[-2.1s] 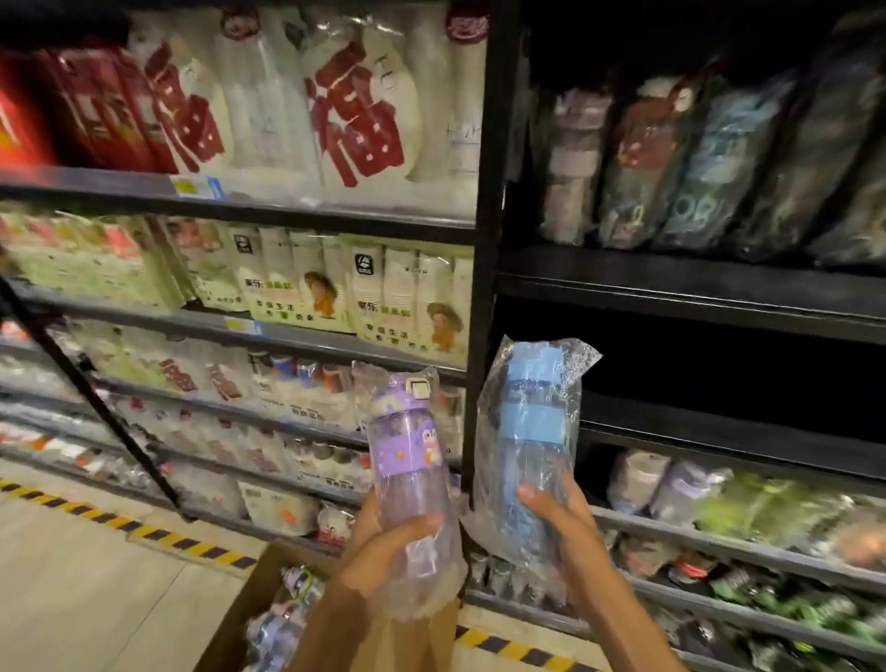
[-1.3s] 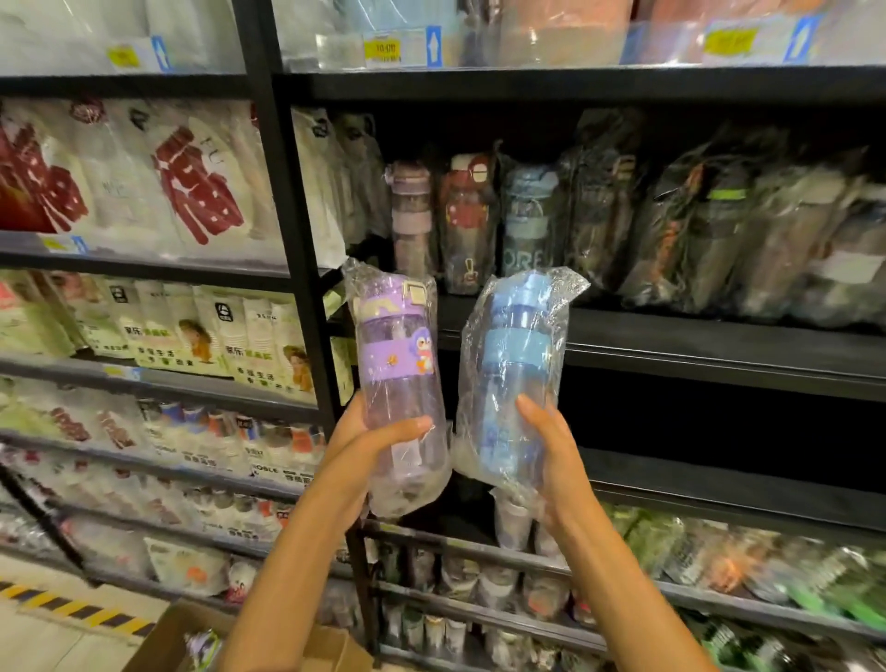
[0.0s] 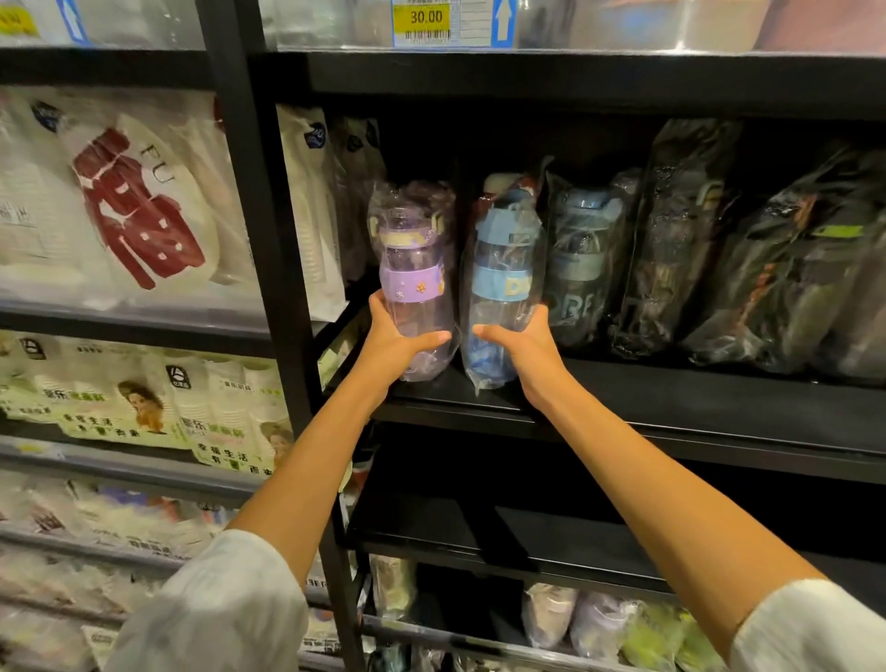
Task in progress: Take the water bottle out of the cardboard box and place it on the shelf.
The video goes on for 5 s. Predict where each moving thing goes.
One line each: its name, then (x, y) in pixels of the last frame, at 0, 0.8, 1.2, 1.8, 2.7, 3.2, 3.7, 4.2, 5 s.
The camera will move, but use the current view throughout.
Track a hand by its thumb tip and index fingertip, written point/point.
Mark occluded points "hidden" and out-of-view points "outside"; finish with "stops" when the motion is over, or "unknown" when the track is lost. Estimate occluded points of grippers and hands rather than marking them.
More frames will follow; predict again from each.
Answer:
left hand: (449, 335)/(400, 293) (446, 320)/(370, 272) (421, 338)/(355, 299) outside/(200, 615) outside outside outside outside outside
right hand: (473, 328)/(509, 303) (464, 326)/(509, 303) (477, 353)/(515, 335) (369, 659)/(390, 546) outside outside outside outside outside

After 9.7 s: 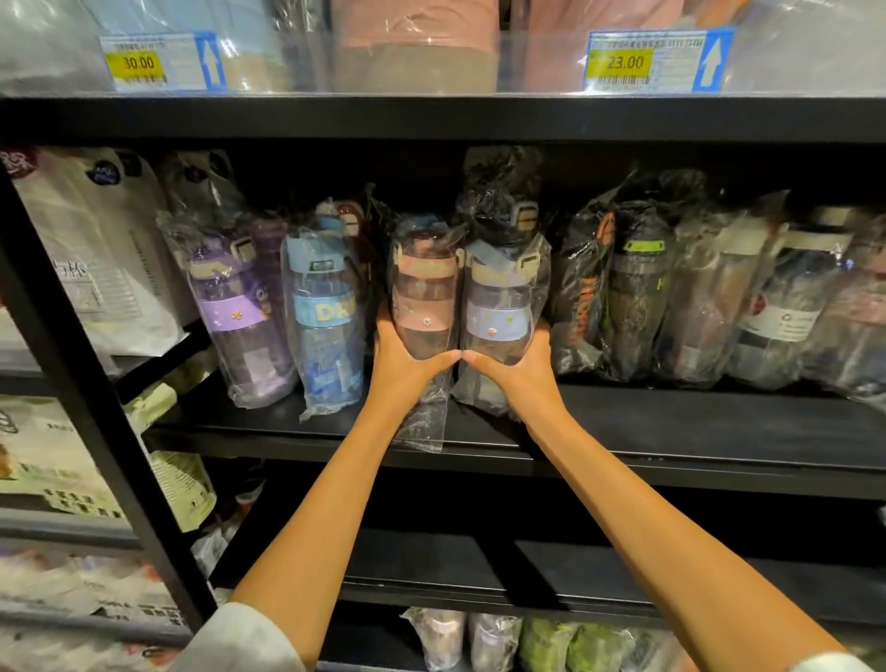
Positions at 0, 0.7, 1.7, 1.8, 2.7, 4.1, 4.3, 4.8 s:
left hand: (464, 348)/(397, 311) (435, 403)/(375, 354) outside outside outside outside outside outside
right hand: (460, 349)/(512, 327) (499, 410)/(548, 370) outside outside outside outside outside outside

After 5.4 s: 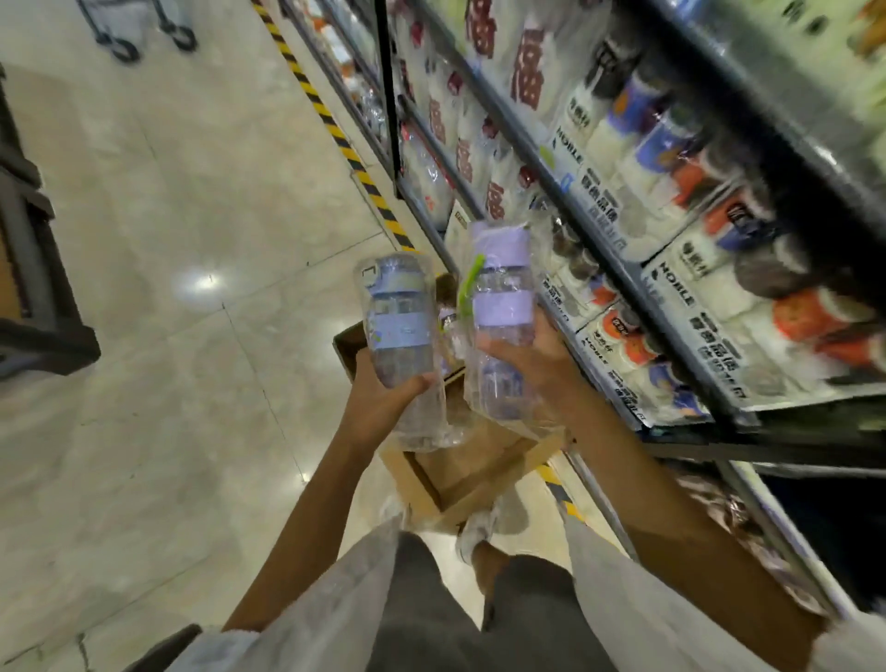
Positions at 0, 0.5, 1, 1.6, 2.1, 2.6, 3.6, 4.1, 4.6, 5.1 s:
blue cartoon water bottle: (403, 344) (566, 430) outside hidden hidden hidden hidden hidden hidden hidden
purple water bottle with green handle: (503, 321) (760, 577) outside hidden hidden hidden hidden hidden hidden hidden
left hand: (435, 375)/(394, 344) (590, 512)/(550, 398) outside unknown
right hand: (471, 341)/(493, 308) (678, 561)/(762, 498) outside unknown

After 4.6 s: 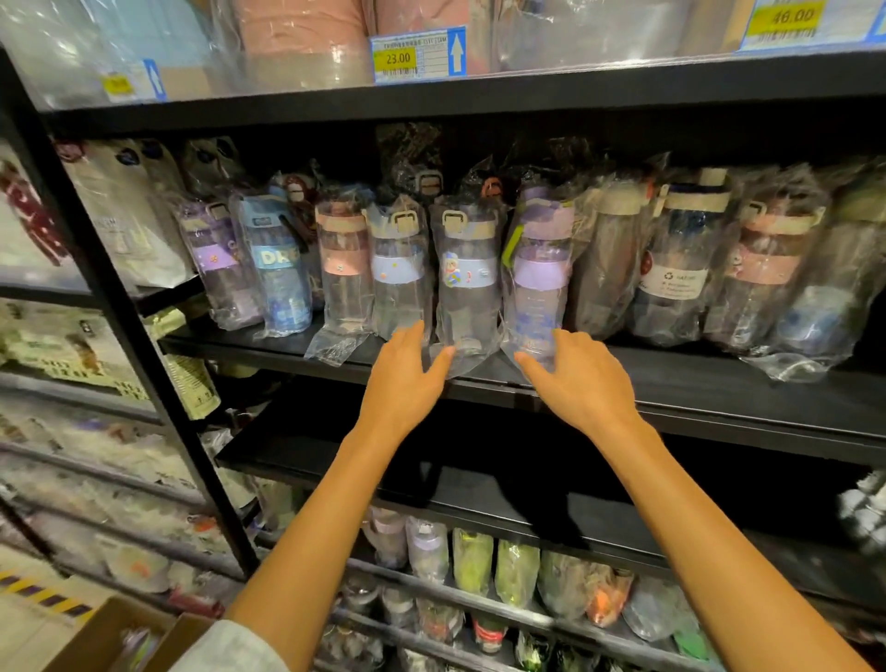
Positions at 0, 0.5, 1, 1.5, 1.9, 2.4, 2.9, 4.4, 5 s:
purple lettered water bottle with green handle: (136, 652) (136, 652) (136, 652) (136, 652) (136, 652) (136, 652) (133, 655) (46, 504) (52, 498)
left hand: (451, 345)/(420, 320) (220, 496)/(193, 462) outside outside outside outside outside outside outside
right hand: (519, 353)/(552, 355) (288, 480)/(327, 421) (29, 642)/(75, 582) outside/(27, 589) outside/(23, 602) (56, 636)/(71, 633) outside/(142, 658) (24, 527)/(50, 514) (26, 533)/(51, 494)

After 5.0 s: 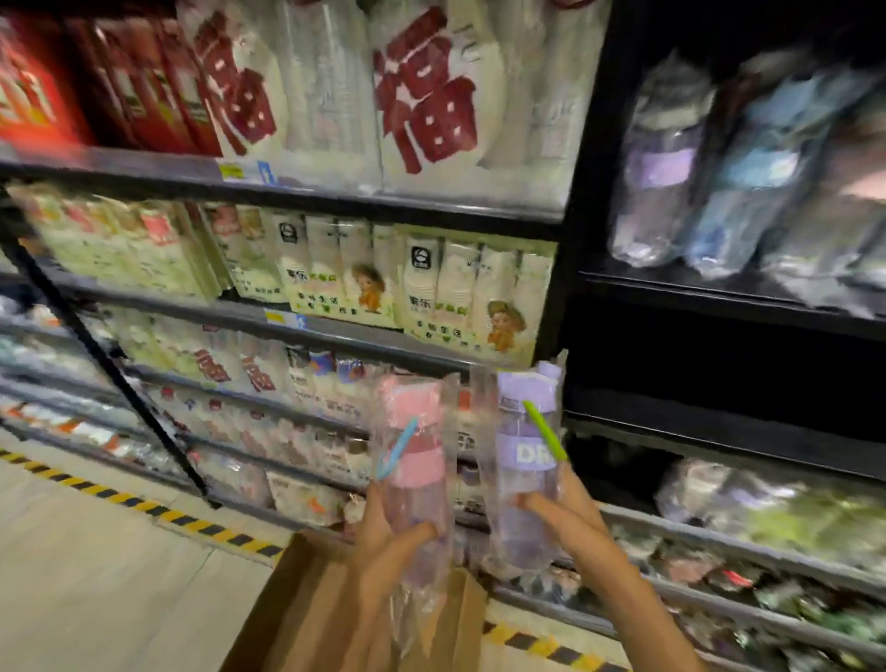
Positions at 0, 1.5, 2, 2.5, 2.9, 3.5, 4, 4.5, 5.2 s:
pink water bottle with blue handle: (414, 475) outside outside outside outside outside outside outside outside
purple lettered water bottle with green handle: (526, 464) outside outside outside outside outside outside outside outside
left hand: (441, 535)/(406, 470) outside outside outside outside outside outside outside outside
right hand: (511, 503)/(519, 458) outside outside outside outside outside outside outside outside

